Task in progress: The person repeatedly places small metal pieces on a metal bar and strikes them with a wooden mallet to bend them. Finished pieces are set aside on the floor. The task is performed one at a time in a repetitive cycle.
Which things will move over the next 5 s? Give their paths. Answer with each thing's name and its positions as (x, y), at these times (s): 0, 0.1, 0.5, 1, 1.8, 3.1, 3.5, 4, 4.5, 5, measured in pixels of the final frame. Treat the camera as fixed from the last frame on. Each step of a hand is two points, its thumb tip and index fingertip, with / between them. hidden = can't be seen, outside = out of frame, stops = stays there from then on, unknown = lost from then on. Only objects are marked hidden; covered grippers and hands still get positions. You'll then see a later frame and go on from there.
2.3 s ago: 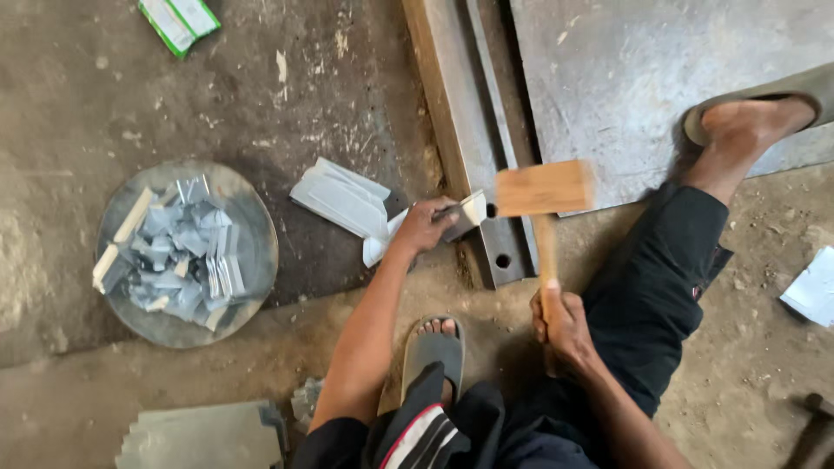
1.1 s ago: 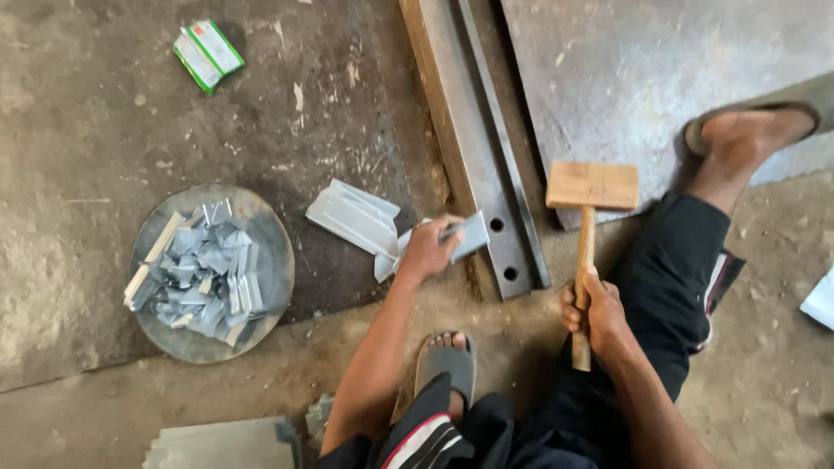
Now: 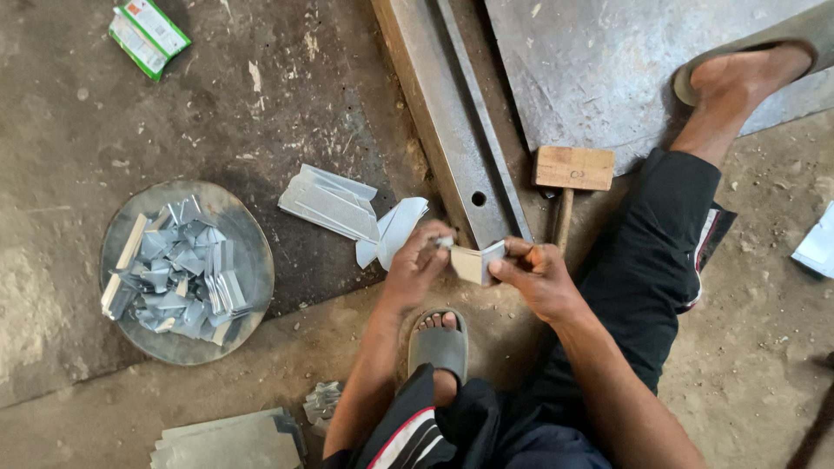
wooden mallet: (573, 169) (573, 169) (573, 169) (566, 161) (578, 198) (497, 174) (579, 183) (545, 187) (551, 205) (551, 205)
small folded sheet-metal piece: (474, 262) (474, 250) (446, 223) (436, 211) (437, 212) (447, 213) (448, 218) (448, 232) (457, 282) (465, 266)
left hand: (446, 257)/(449, 243) (460, 261)/(454, 231) (444, 235)/(446, 209) (431, 223)/(433, 195) (430, 224)/(431, 202) (443, 225)/(443, 202) (445, 232)/(443, 207) (440, 243)/(439, 219) (433, 252)/(457, 276) (464, 271)/(464, 247)
right hand: (493, 267)/(486, 264) (485, 266)/(482, 264) (541, 236)/(557, 222) (546, 244)/(539, 275) (539, 285)/(530, 300) (522, 267)/(524, 294) (564, 265)/(544, 297) (538, 264)/(525, 296) (519, 273)/(525, 251) (487, 265)/(492, 264)

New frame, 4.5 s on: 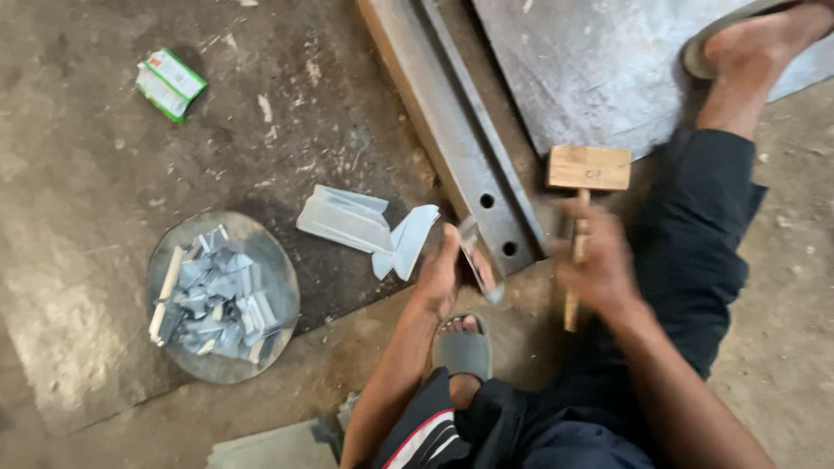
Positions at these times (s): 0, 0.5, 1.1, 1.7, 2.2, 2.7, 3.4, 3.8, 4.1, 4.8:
wooden mallet: (589, 169) (589, 169) (611, 134) (700, 220) (500, 179) (590, 160) (550, 116) (527, 149) (544, 149) (615, 118)
small folded sheet-metal piece: (478, 261) (489, 234) (453, 159) (451, 156) (445, 153) (445, 156) (437, 158) stops
left hand: (447, 225)/(478, 255) (488, 241)/(486, 210) (449, 156)/(446, 135) (446, 156)/(447, 135) (447, 156)/(446, 132) (441, 154)/(440, 130) (433, 164)/(433, 140) (431, 164)/(430, 141) stops
right hand: (558, 244)/(564, 215) (516, 236)/(522, 235) (593, 224)/(596, 226) (591, 310)/(582, 330) (560, 290)/(567, 316) (560, 270)/(565, 300) (557, 243)/(560, 280) (557, 263)/(561, 295) (563, 268)/(561, 303) (566, 236)/(553, 274)

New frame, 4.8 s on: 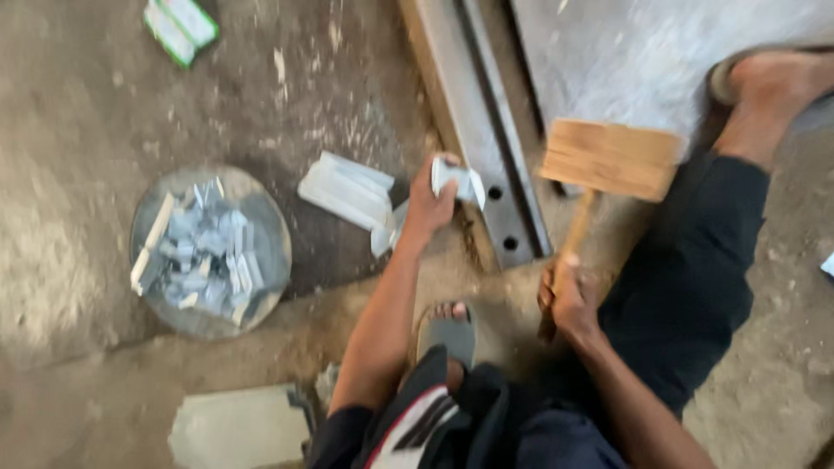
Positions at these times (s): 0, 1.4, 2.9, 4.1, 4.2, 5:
wooden mallet: (610, 160) (620, 143) (630, 140) stops
small folded sheet-metal piece: (456, 182) (319, 307) stops
small folded sheet-metal piece: (397, 223) (416, 208) (545, 239) (556, 262) (545, 269) (520, 248)
left hand: (450, 180)/(451, 164) (423, 228)/(410, 200) (521, 265)/(518, 210) (525, 272)/(530, 229) (511, 258)/(518, 226) (496, 233)/(506, 212)
right hand: (558, 252)/(544, 282) (582, 224)/(587, 239) (542, 237)/(543, 225) (545, 247)/(544, 239) (545, 250)/(539, 250) (527, 237)/(533, 222)

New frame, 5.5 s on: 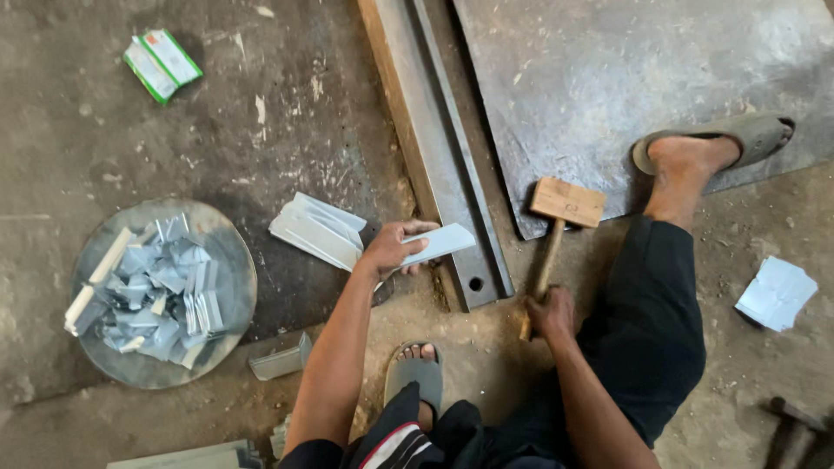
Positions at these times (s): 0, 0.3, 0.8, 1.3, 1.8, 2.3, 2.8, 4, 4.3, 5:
wooden mallet: (567, 203) (561, 197) (499, 228) (493, 250) (545, 236) (503, 219) (498, 228) (542, 218) stops
small folded sheet-metal piece: (437, 244) (436, 241) (432, 241) (430, 241) (435, 242) (435, 239) (430, 241) (462, 279) (490, 262) (486, 283)
left hand: (429, 242)/(439, 230) (425, 241)/(437, 228) (422, 242)/(438, 228) (421, 238)/(438, 227) (422, 238)/(435, 227) (431, 235)/(422, 220) (430, 236)/(424, 224) (456, 271)/(465, 235) (476, 263)/(471, 227) (460, 279)/(465, 266)
right hand: (524, 295)/(538, 299) (538, 288)/(540, 308) (519, 327)/(526, 349) (510, 337)/(514, 356) (515, 324)/(517, 349) (523, 313)/(521, 341) (521, 314)/(519, 345) (515, 288)/(522, 270) (493, 284)/(493, 284) (504, 280)/(506, 270)

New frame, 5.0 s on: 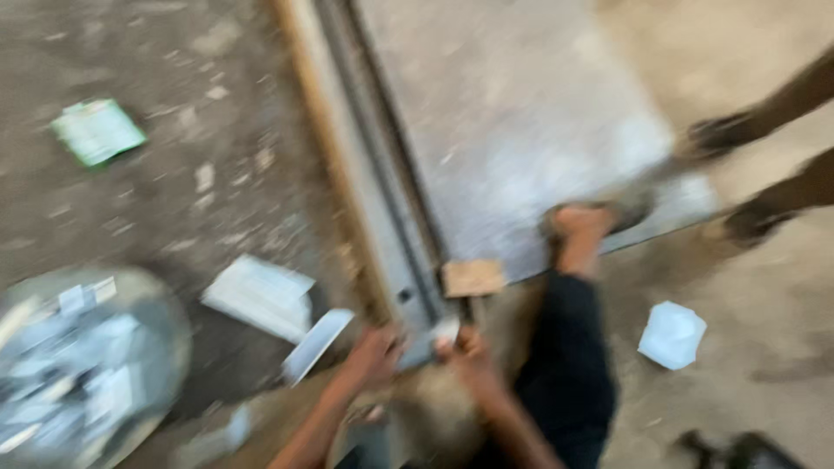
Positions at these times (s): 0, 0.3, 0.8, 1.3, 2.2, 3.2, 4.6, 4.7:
wooden mallet: (473, 278) (472, 283) (452, 290) (442, 288) (478, 280) (473, 306) (472, 284) (472, 284)
small folded sheet-metal piece: (427, 344) (384, 305) (381, 304) (382, 303) (383, 303) (373, 308) (408, 352) (418, 346)
left hand: (402, 342)/(407, 329) (367, 307)/(374, 294) (367, 306)/(378, 289) (368, 307)/(378, 289) (373, 304)/(374, 290) (370, 306)/(371, 293) (386, 337)/(388, 331) (393, 336)/(396, 323)
right hand: (444, 340)/(445, 330) (466, 360)/(480, 356) (461, 385)/(468, 404) (463, 391)/(457, 405) (459, 371)/(456, 388) (457, 373)/(457, 386) (439, 349)/(431, 341) (438, 350)/(432, 345)

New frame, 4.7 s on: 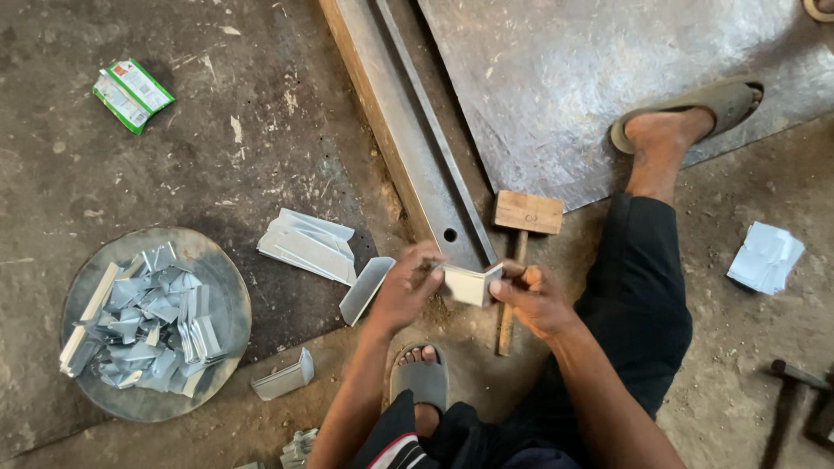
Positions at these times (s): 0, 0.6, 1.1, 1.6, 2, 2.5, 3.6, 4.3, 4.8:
wooden mallet: (528, 214) (528, 214) (530, 209) (483, 202) (556, 200) (463, 220) (478, 218) (527, 201) (540, 217)
small folded sheet-metal piece: (470, 284) (426, 249) (426, 247) (426, 246) (426, 247) (423, 247) (421, 249) (423, 247) (465, 288)
left hand: (443, 276)/(445, 262) (423, 256)/(421, 234) (417, 252)/(420, 233) (419, 254)/(422, 236) (417, 253)/(423, 235) (415, 255)/(419, 239) (413, 255)/(416, 236) (414, 251)/(416, 235) (450, 270)/(460, 281)
right hand: (492, 287)/(485, 282) (505, 283)/(518, 274) (512, 296)/(517, 298) (511, 317)/(507, 325) (515, 306)/(510, 316) (503, 319)/(510, 340) (515, 300)/(509, 330) (522, 280)/(520, 307) (486, 275)/(487, 276)

